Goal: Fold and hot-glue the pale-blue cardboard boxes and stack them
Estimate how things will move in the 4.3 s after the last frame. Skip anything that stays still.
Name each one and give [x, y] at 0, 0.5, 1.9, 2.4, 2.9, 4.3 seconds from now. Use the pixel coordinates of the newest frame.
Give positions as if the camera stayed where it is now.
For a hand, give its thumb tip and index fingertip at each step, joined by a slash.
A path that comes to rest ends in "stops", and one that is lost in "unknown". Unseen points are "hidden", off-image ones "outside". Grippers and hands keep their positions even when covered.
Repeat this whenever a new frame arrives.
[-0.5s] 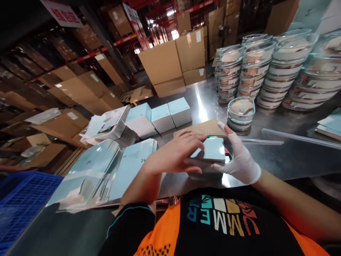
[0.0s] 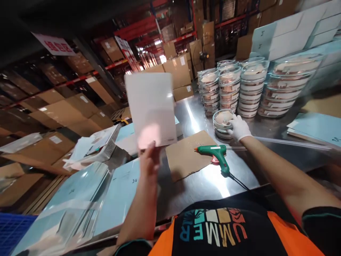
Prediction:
pale-blue cardboard box: [152, 110] [212, 116] hidden [215, 171] [205, 177] [190, 163]
round lidded glass dish: [224, 119] hidden [271, 107] [213, 158] [201, 172] hidden
left hand: [156, 142]/[147, 135] [213, 140]/[213, 133] unknown

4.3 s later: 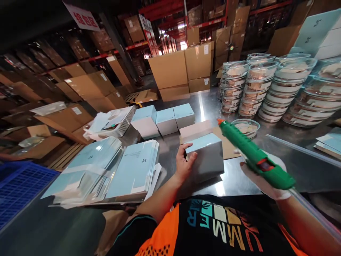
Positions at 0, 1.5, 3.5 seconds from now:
green hot glue gun: hidden [236, 150] [243, 153]
left hand: [195, 153]/[192, 146] [196, 157]/[194, 147] [197, 166]/[184, 143]

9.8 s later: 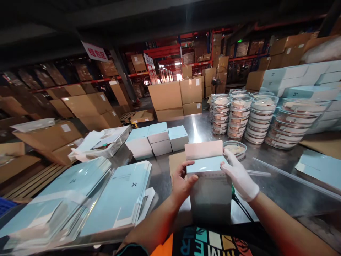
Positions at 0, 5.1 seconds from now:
green hot glue gun: [233, 191] [224, 173]
pale-blue cardboard box: [209, 185] [202, 182]
right hand: [223, 160]/[219, 149] [223, 162]/[226, 166]

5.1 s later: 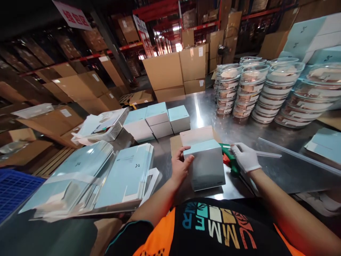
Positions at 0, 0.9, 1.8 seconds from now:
green hot glue gun: [229, 155] [215, 148] [215, 148]
pale-blue cardboard box: [205, 164] [204, 167] [214, 153]
left hand: [194, 155]/[190, 149] [194, 172]/[201, 165] [204, 170]/[194, 150]
right hand: [229, 144]/[231, 148] [216, 168]/[208, 167] [227, 148]/[221, 152]

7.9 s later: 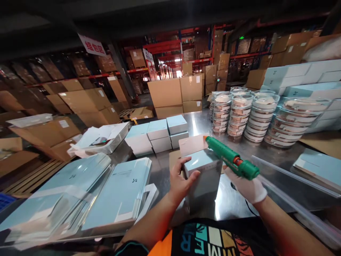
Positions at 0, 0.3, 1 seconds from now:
left hand: [198, 169]/[190, 159] [190, 165]/[186, 157] [195, 175]/[188, 163]

